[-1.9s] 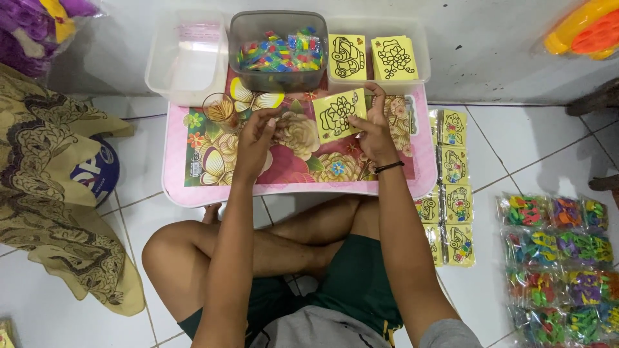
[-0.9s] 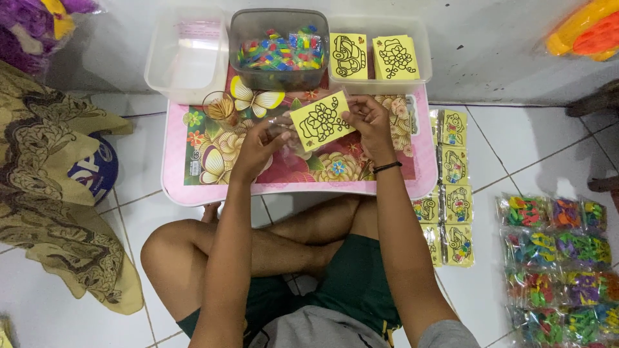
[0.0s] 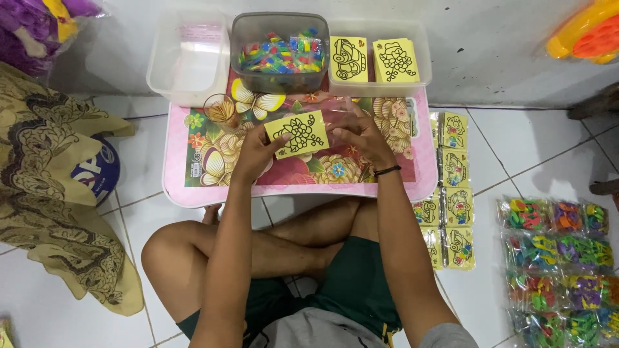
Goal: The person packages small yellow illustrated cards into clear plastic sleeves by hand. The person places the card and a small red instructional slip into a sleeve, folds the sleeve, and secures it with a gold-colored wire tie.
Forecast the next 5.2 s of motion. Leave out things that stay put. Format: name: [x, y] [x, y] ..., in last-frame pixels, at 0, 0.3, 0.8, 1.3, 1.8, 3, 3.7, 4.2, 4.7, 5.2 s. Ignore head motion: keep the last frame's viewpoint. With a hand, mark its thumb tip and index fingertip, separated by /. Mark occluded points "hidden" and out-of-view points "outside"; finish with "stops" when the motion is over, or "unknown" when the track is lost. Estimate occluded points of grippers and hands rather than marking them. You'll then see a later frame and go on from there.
yellow card with flower drawing: [297, 134] [300, 132] [316, 155] [309, 143] [281, 135] [283, 138] [285, 147] [287, 151] [284, 158] [290, 133]
clear plastic sleeve: [331, 118] [334, 114] [329, 123] [325, 127] [287, 121] [290, 124] [294, 135] [293, 139] [293, 145] [302, 131]
small packet of multicolored pieces: hidden hidden hidden hidden hidden [292, 36] [318, 103] [295, 131] [289, 145] [293, 124]
left hand: [286, 138]/[286, 135] [291, 139]/[293, 134] [299, 146]/[301, 156] [309, 153]/[305, 142] [285, 141]/[280, 132] [282, 147]/[279, 133] [282, 155]/[279, 148] [284, 155]/[283, 150] [282, 156]/[280, 156] [279, 136]/[271, 150]
right hand: [333, 133]/[328, 129] [334, 121]/[337, 129] [335, 129]/[331, 128] [359, 105]/[353, 113] [356, 93]/[355, 91] [302, 32]/[294, 22] [332, 94]/[329, 86] [307, 119]/[308, 110] [300, 143]/[287, 118] [307, 130]/[315, 119]

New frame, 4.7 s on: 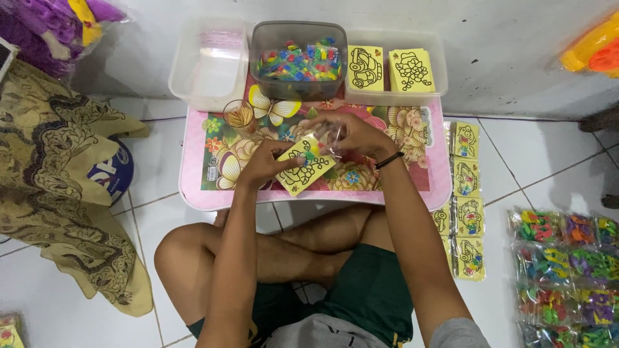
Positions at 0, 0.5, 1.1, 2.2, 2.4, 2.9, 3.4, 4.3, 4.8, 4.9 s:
yellow card with flower drawing: [304, 165] [310, 141] [309, 146] [310, 148] [310, 148] [307, 148] [304, 139] [299, 151] [294, 149] [294, 149]
clear plastic sleeve: [313, 153] [321, 139] [322, 145] [324, 147] [323, 147] [321, 147] [318, 138] [309, 152] [303, 150] [303, 150]
small packet of multicolored pieces: [309, 153] [314, 132] [312, 141] [303, 140] [303, 140] [298, 139] [291, 131] hidden hidden hidden
left hand: [303, 163]/[300, 163] [300, 144]/[292, 157] [300, 145]/[293, 157] [298, 142]/[290, 157] [295, 142]/[287, 157] [285, 137]/[288, 152] [280, 132]/[288, 141] [278, 141]/[288, 133] [278, 140]/[292, 138] [278, 140]/[292, 140]
right hand: [320, 151]/[308, 126] [325, 138]/[334, 127] [326, 138]/[326, 133] [318, 142]/[320, 136] [316, 144]/[319, 142] [320, 137]/[320, 135] [339, 116]/[336, 120] [258, 128]/[250, 124] [254, 125]/[251, 122] [254, 124]/[251, 121]

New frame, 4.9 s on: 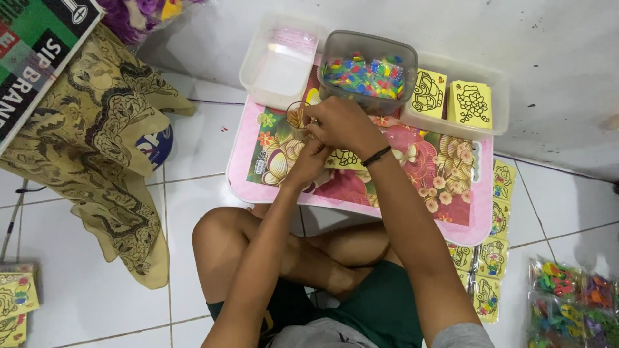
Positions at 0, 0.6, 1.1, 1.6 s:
yellow card with flower drawing: [343, 158] [350, 150] [348, 149] [348, 144]
clear plastic sleeve: [352, 160] [363, 151] [362, 151] [360, 145]
thin golden wooden stick: hidden [374, 106] [404, 150] [372, 140]
left hand: [330, 145]/[343, 149] [328, 139]/[336, 148] [332, 133]/[341, 145] [333, 131]/[341, 143]
right hand: [312, 126]/[310, 123] [391, 103]/[392, 100] [418, 151]/[417, 151] [373, 144]/[375, 137]

